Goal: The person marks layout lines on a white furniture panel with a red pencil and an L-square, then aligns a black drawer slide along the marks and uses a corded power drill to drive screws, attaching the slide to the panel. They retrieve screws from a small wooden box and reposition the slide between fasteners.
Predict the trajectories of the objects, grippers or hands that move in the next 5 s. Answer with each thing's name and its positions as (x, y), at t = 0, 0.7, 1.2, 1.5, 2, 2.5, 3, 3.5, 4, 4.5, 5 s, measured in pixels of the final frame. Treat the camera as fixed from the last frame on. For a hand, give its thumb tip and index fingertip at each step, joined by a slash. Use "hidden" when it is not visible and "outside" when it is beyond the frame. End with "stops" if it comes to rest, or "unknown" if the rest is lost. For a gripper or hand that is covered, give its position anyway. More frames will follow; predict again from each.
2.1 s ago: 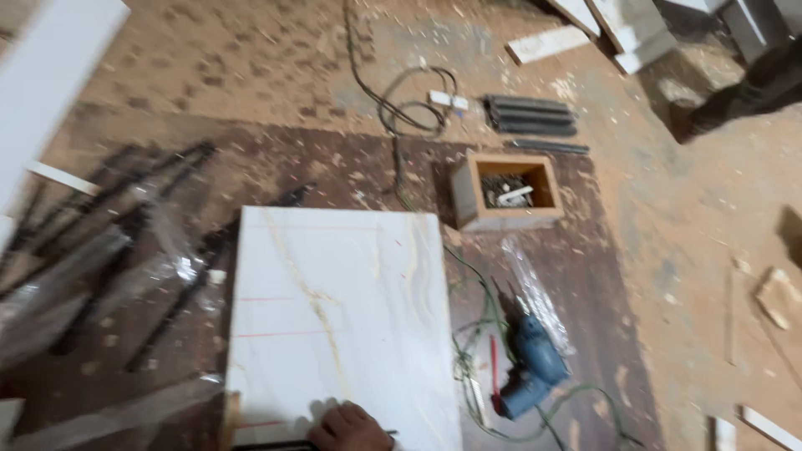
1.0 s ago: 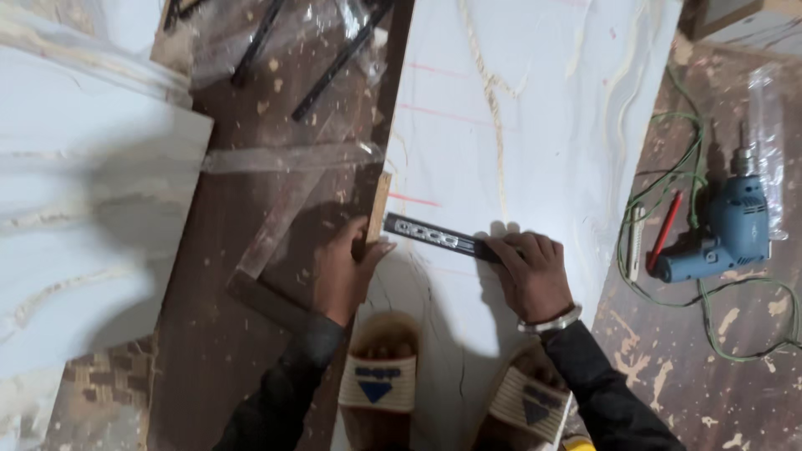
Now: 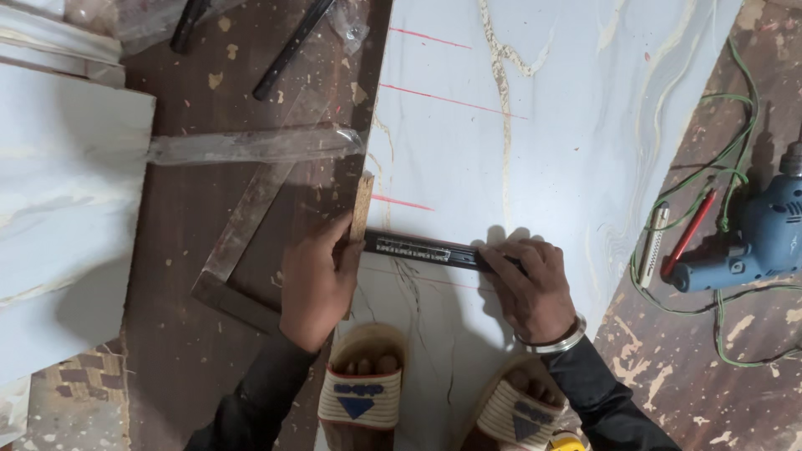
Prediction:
black drawer slide: (432, 253) (430, 256) (429, 256) (428, 256) (429, 254) (429, 255) (429, 253) (430, 250) (434, 252) (409, 248) (399, 251)
small white laminated wood strip: (358, 219) (360, 220) (359, 219) (357, 221) (359, 218) (359, 218) (360, 218) (267, 218) (162, 214) stops
left hand: (359, 240)/(356, 206) (356, 245)/(361, 211) (359, 244)/(359, 204) (360, 243)/(363, 210) (357, 242)/(360, 206) (355, 245)/(359, 210) (357, 242)/(365, 214) (285, 237)/(267, 213) (427, 282)/(433, 252) (429, 276)/(423, 253) (439, 276)/(454, 262)
right hand: (492, 273)/(485, 249) (484, 274)/(485, 248) (479, 272)/(485, 248) (481, 276)/(485, 250) (479, 274)/(483, 247) (483, 274)/(484, 249) (482, 275)/(484, 251) (483, 272)/(485, 249) (483, 275)/(487, 255) (478, 277)/(484, 256) (536, 249)/(559, 215)

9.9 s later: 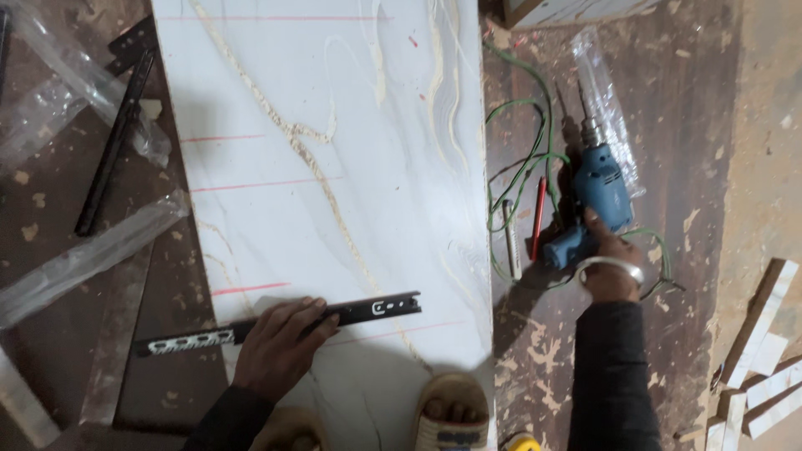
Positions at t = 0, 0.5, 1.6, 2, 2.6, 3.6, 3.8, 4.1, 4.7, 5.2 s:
blue corded power drill: (601, 194) (626, 233) (538, 403) (540, 400) (542, 391) (543, 386) (542, 387) (544, 386) (529, 377) (558, 334)
right hand: (591, 211)/(589, 221) (627, 258)/(607, 248) (538, 426)/(557, 382) (542, 427)/(561, 379) (546, 421)/(566, 375) (547, 425)/(568, 372) (549, 426)/(568, 369) (548, 425)/(569, 368) (557, 432)/(571, 349) (548, 370)/(557, 338)

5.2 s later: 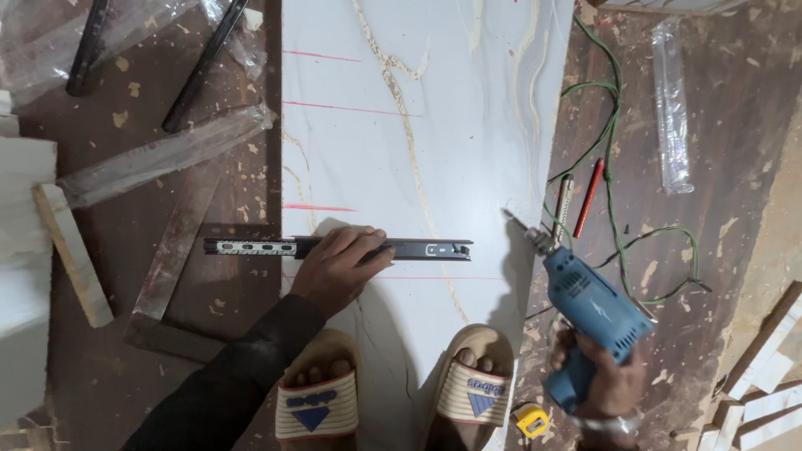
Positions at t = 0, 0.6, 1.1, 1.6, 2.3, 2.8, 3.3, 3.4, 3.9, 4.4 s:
black drawer slide: (338, 248) (342, 246) (365, 251) (378, 249) (378, 255) (375, 249) (366, 250) (375, 252) (362, 235) (365, 235)
small white laminated wood strip: (73, 254) (73, 254) (73, 254) (74, 232) (150, 305) (238, 261) (277, 253) (273, 256) (235, 237) (269, 215)
blue corded power drill: (593, 308) (561, 245) stops
left hand: (370, 262)/(386, 251) (370, 268)/(367, 240) (332, 270)/(262, 230) (112, 248)/(56, 242) (196, 297)/(191, 287) (265, 283)/(271, 281) (292, 277)/(293, 266) (288, 279)/(292, 271) (251, 265)/(253, 259) (269, 250)/(261, 229)
right hand: (581, 337)/(592, 312) (512, 280)/(537, 252) (434, 260)/(430, 232) (442, 261)/(449, 229) (463, 274)/(469, 236) (444, 279)/(448, 256) (384, 298)/(402, 250) (401, 291)/(405, 257) (466, 276)/(469, 253) (443, 257)/(446, 219)

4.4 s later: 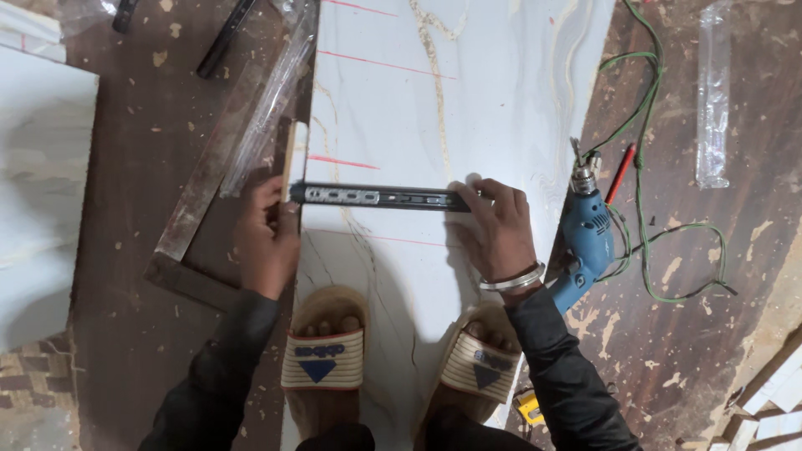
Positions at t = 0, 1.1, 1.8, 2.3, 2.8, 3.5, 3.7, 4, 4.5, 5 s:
black drawer slide: (386, 197) (401, 214) (399, 219) (397, 216) (398, 218) (397, 218) (398, 217) (395, 215) (397, 215) (403, 213)
small white laminated wood strip: (293, 169) (309, 170) (310, 174) (309, 178) (308, 184) (310, 182) (310, 182) (309, 176) (301, 184) (271, 204)
left hand: (290, 204)/(283, 182) (310, 194)/(308, 189) (310, 196)/(308, 184) (310, 201)/(306, 185) (310, 205)/(307, 189) (311, 204)/(308, 189) (311, 203)/(309, 188) (312, 198)/(311, 184) (301, 205)/(290, 200) (424, 233)/(442, 216)
right hand: (462, 227)/(469, 186) (474, 235)/(474, 207) stops

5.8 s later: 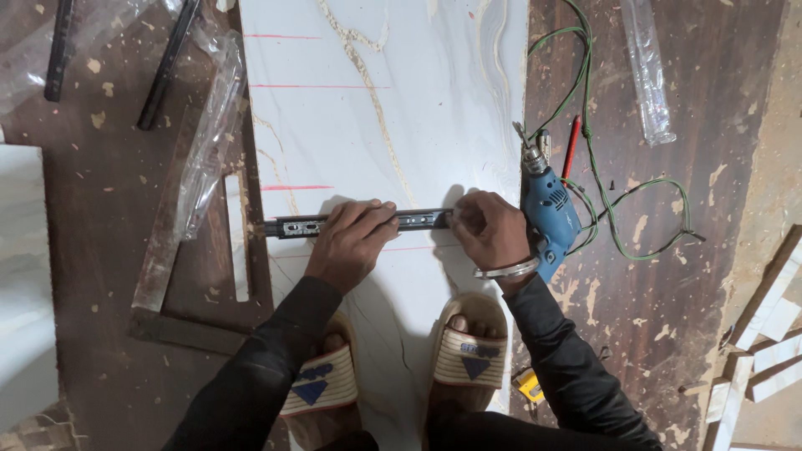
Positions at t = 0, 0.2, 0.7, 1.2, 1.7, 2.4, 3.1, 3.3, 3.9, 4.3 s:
blue corded power drill: (550, 213) (550, 213) (550, 213) (550, 213) (550, 213) (550, 213) (550, 213) (550, 213) (550, 213) (561, 239)
right hand: (449, 216)/(457, 200) (450, 219)/(457, 205) (455, 220)/(457, 209) (456, 217)/(459, 212) (466, 217)/(474, 205) (512, 109)/(515, 107) (544, 123)/(546, 122) (546, 130)/(550, 128) (547, 138)/(558, 134) (575, 203)/(600, 188)

